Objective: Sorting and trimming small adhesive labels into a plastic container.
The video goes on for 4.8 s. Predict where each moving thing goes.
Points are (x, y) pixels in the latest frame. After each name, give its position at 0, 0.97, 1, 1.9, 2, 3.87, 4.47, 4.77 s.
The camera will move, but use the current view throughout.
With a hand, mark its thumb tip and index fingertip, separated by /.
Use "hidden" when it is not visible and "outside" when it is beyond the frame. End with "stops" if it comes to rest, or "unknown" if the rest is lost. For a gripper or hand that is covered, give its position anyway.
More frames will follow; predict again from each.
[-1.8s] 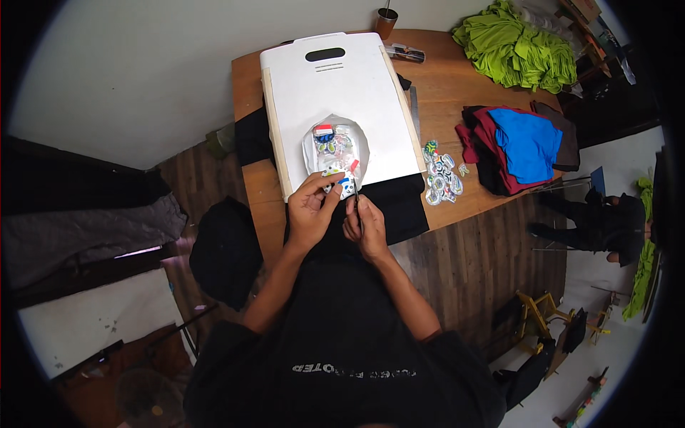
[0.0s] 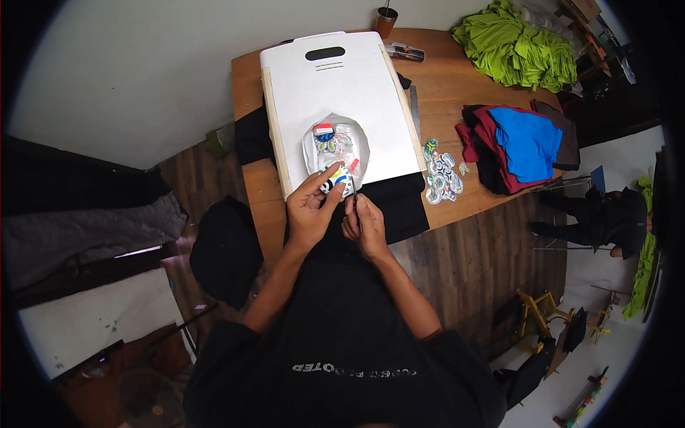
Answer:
small black scissors: (355, 197) hidden hidden (355, 196) (355, 196) (350, 184) (363, 195) (372, 207)
white label with blue and yellow arcs: (338, 183) (338, 183) (338, 184) (339, 182) hidden (333, 169) (337, 185) (347, 195)

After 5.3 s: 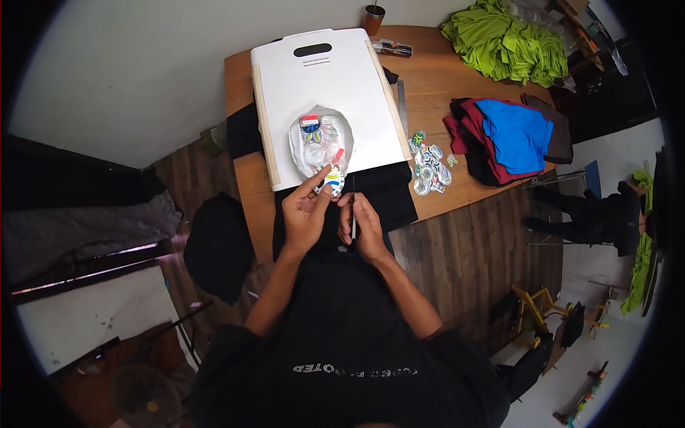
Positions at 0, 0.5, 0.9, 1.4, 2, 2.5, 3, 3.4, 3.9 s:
small black scissors: (353, 199) (368, 178) (392, 189) (429, 180) (438, 177) (446, 173) (423, 149) (375, 147) (382, 153)
white label with blue and yellow arcs: (331, 182) (344, 174) (369, 195) (417, 185) hidden hidden hidden hidden hidden
white label with blue, green and red print: hidden hidden hidden hidden hidden hidden (414, 146) (358, 146) (358, 150)
clear plastic bag of label scraps: (321, 141) (321, 141) (321, 141) (321, 141) (321, 141) (324, 141) (334, 138) (350, 128) (350, 128)
left hand: (328, 185)/(325, 161) (341, 178)/(337, 157) (366, 199)/(369, 187) (357, 200)/(356, 192) (357, 191)/(357, 185) (334, 185)/(332, 164) (344, 179)/(351, 166) (356, 153)/(337, 134) (352, 157)/(347, 146)
right hand: (357, 197)/(336, 203) (368, 176)/(352, 184) (374, 193)/(376, 193) (418, 175)/(419, 173) (428, 176)/(438, 172) (437, 170)/(443, 167) (404, 147)/(408, 138) (356, 153)/(356, 137) (363, 161)/(363, 153)

